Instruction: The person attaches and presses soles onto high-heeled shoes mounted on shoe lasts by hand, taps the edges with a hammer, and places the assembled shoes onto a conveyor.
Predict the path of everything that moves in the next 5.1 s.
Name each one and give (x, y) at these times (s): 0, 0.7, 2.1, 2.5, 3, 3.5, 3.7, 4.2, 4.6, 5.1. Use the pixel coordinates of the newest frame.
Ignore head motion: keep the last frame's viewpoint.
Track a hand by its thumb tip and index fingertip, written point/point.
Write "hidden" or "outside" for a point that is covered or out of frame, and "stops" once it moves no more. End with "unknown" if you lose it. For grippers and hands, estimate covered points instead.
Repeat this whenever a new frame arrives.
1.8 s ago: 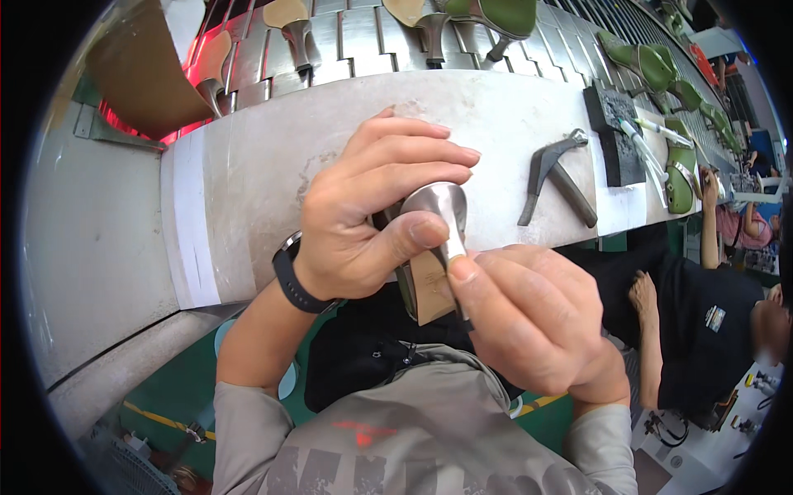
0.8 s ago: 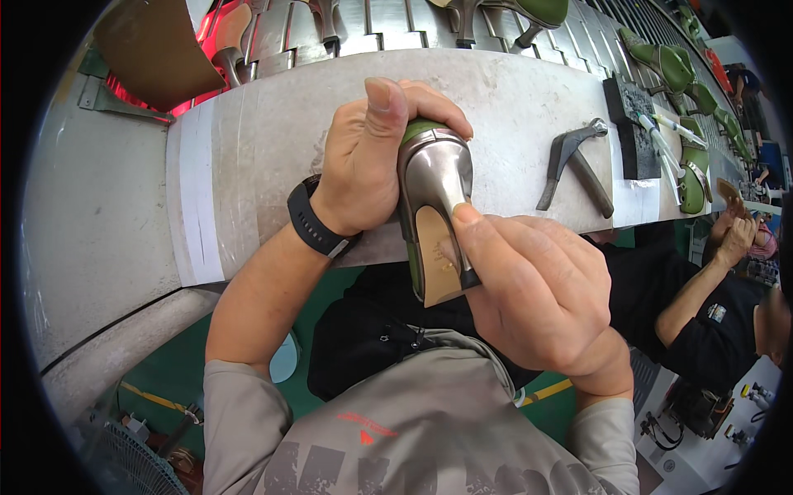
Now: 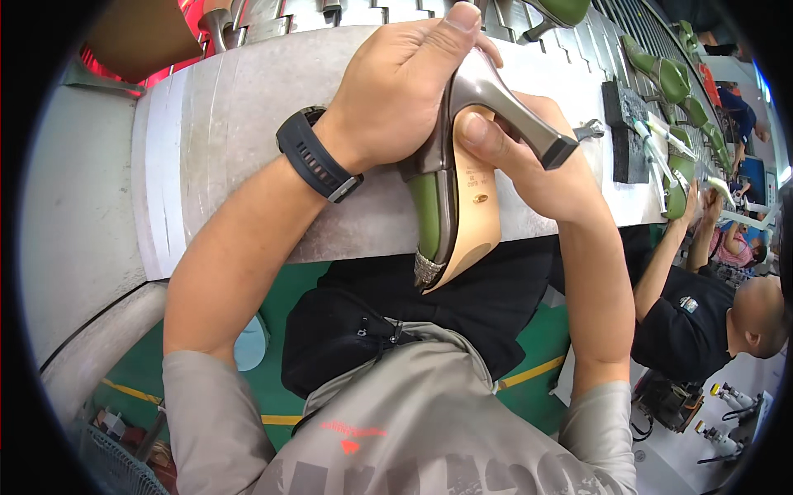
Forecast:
green high-heeled shoe on a last with silver heel: (456, 173) (467, 176) (441, 176) (437, 181) (437, 179) (428, 173) (431, 173) (433, 172) (467, 157) (472, 150)
left hand: (466, 15)/(496, 66) (488, 31)/(499, 53) (414, 235)/(401, 167) (417, 224)/(437, 153) (413, 213)/(427, 153) (434, 139)/(430, 93) (449, 149)/(446, 97) (447, 158)/(452, 105) (461, 194)/(471, 98) (471, 185)/(471, 102)
right hand: (451, 119)/(462, 138) (480, 158)/(507, 160) (470, 192)/(491, 140) (452, 191)/(485, 167) (448, 195)/(482, 168) (456, 158)/(481, 106) (451, 155)/(473, 105) (463, 186)/(460, 116) (505, 180)/(500, 101) (550, 158)/(579, 118)

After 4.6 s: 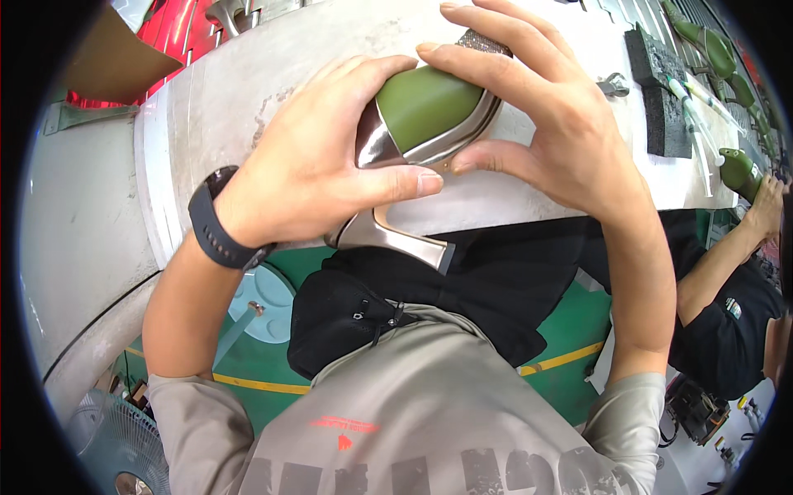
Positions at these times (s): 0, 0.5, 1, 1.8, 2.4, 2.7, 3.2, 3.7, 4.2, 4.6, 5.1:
green high-heeled shoe on a last with silver heel: (415, 130) (431, 119) (453, 112) (472, 113) (464, 123) (459, 128) (420, 127) (418, 128) (403, 139) (418, 132) (406, 136)
dark cobbler's hammer: (611, 89) (611, 89) (664, 129) (626, 55) (629, 115) (585, 200) (509, 255) (460, 272) (473, 275) (427, 293) (467, 274)
left hand: (417, 176)/(416, 56) (434, 163)/(425, 62) (469, 156)/(485, 11) (455, 174)/(488, 18) (448, 170)/(483, 15) (449, 170)/(479, 16) (427, 165)/(453, 23) (435, 133)/(433, 67) (431, 115)/(426, 67) (432, 116)/(434, 75) (444, 102)/(440, 64)
right hand: (476, 153)/(441, 52) (551, 122)/(582, 66) (626, 102)/(612, 71) (579, 57)/(565, 48) (559, 138)/(562, 85) (521, 185)/(525, 131) (452, 225)/(477, 177) (423, 252)/(437, 198) (442, 218)/(456, 183) (418, 228)/(423, 191) (427, 212)/(441, 173)

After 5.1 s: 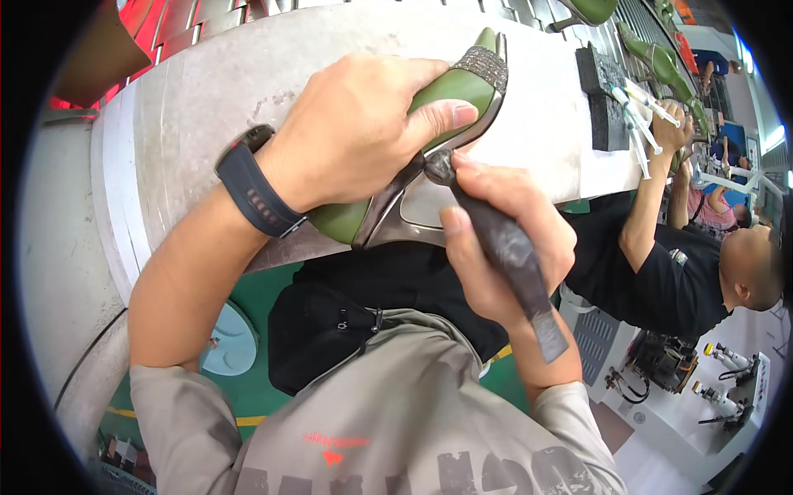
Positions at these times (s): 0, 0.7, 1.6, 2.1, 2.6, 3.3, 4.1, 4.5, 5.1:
green high-heeled shoe on a last with silver heel: (415, 142) (414, 147) (537, 19) (534, 175) (469, 214) (388, 164) (386, 160) (391, 164) (385, 153)
dark cobbler's hammer: (502, 247) (574, 189) (565, 115) (696, 344) (663, 345) (586, 254) (556, 301) (485, 344) (567, 245)
left hand: (457, 115)/(444, 81) (459, 95)/(446, 72) (568, 136)/outside (582, 210)/(641, 133) (526, 289)/(603, 243) (439, 225)/(433, 178) (426, 205)/(444, 183) (438, 219)/(444, 180) (427, 225)/(442, 201)
right hand: (449, 205)/(469, 171) (528, 163)/(536, 133) (546, 84)/(536, 76) (646, 393)/(682, 299) (613, 377)/(626, 318) (558, 257)/(551, 210) (499, 296)/(501, 259) (449, 343)/(447, 319) (512, 260)/(520, 215)

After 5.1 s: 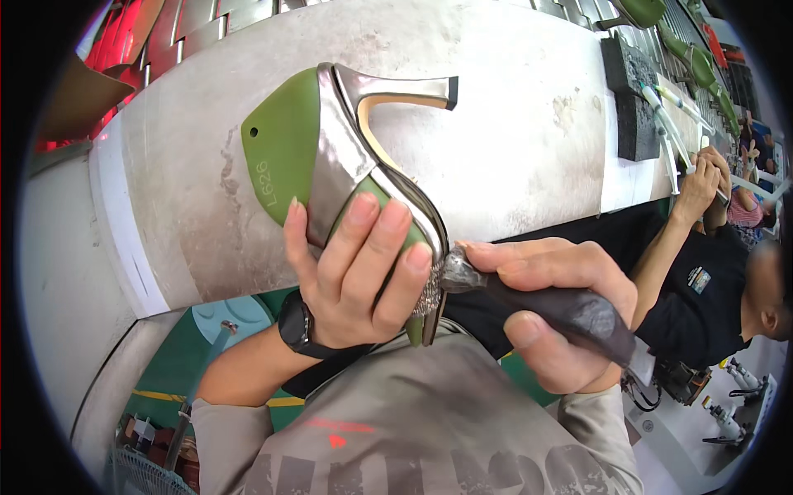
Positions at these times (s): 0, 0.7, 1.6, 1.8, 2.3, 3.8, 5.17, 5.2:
green high-heeled shoe on a last with silver heel: (359, 179) (357, 187) (375, 208) (374, 208) (378, 211) (266, 35) outside outside
dark cobbler's hammer: (558, 309) (527, 119) (482, 62) (503, 86) (502, 96) (571, 128) stops
left hand: (410, 256)/(420, 239) (427, 271)/(430, 253) (394, 259)/(362, 72) (390, 251)/(350, 63) (387, 262)/(356, 76) unknown
right hand: (495, 312)/(507, 266) (450, 147)/(435, 125) outside/(432, 4) (521, 0)/(473, 35) outside/(448, 53) (511, 212)/(571, 94) unknown

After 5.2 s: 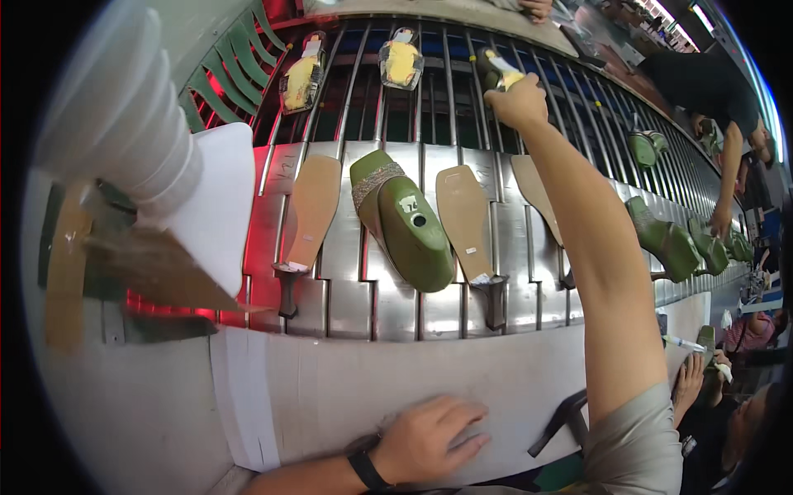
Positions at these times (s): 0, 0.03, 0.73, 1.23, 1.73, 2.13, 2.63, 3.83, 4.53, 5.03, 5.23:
shoe upper on a green last with yellow glued underside: (499, 72) (502, 76) outside (451, 436) (434, 416) (422, 435) (424, 448) outside outside outside outside
tan sole with silver heel: (534, 192) (534, 192) (534, 192) (555, 199) (515, 413) (501, 408) (494, 407) outside outside outside outside
left hand: (482, 431)/(481, 408) (480, 430)/(480, 407) outside/(498, 457) (422, 372)/(451, 347) (394, 358)/(437, 315) (394, 397)/(451, 331) (400, 412)/(453, 342) outside outside outside outside
right hand: (488, 94)/(531, 80) (491, 100)/(532, 84) outside/(479, 460) (562, 227)/(564, 227) (527, 430)/(547, 403) (501, 416)/(471, 430) (484, 438)/(490, 434) outside outside outside outside

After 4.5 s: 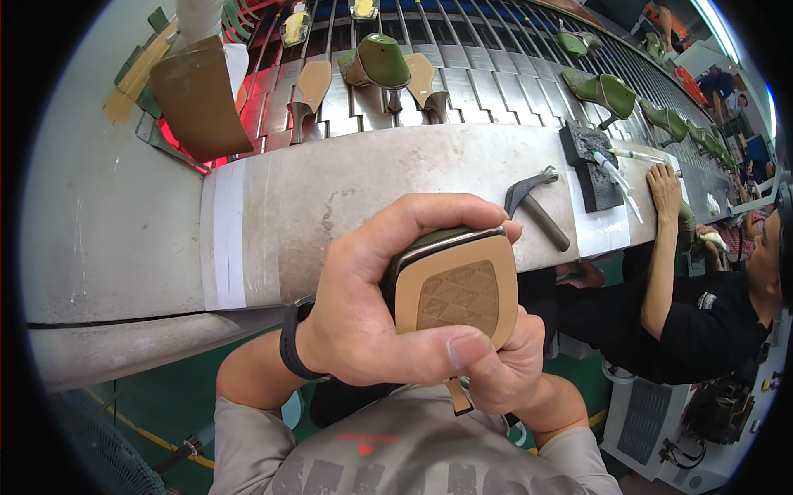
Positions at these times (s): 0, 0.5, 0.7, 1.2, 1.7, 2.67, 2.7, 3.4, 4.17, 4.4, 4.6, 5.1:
shoe upper on a green last with yellow glued underside: (434, 247) (433, 253) (440, 256) (451, 275) (464, 252) (409, 296) (407, 298) (414, 215) (418, 215) (420, 212) (424, 206) (441, 158)
tan sole with silver heel: (456, 303) (469, 309) (486, 298) (503, 292) (527, 242) (400, 363) (399, 365) (405, 271) (415, 272) (417, 272) (422, 269) (409, 203)
left hand: (477, 359)/(482, 201) (479, 284)/(493, 200) (488, 308)/(507, 191) (473, 195)/(515, 185) (498, 174)/(514, 122) (367, 332)/(396, 270) (366, 332)/(393, 273) (374, 274)/(375, 242) (389, 266)/(402, 243) (396, 261)/(404, 244) (414, 251)/(414, 231) (392, 148)/(365, 74)
right hand: (454, 333)/(431, 343) (460, 340)/(437, 350) (499, 323)/(456, 312) (519, 296)/(468, 286) (543, 225)/(493, 238) (421, 377)/(430, 378) (415, 380)/(425, 380) (429, 277)/(438, 265) (441, 268)/(457, 261) (442, 268)/(460, 260) (442, 260)/(454, 252) (436, 223)/(435, 225)

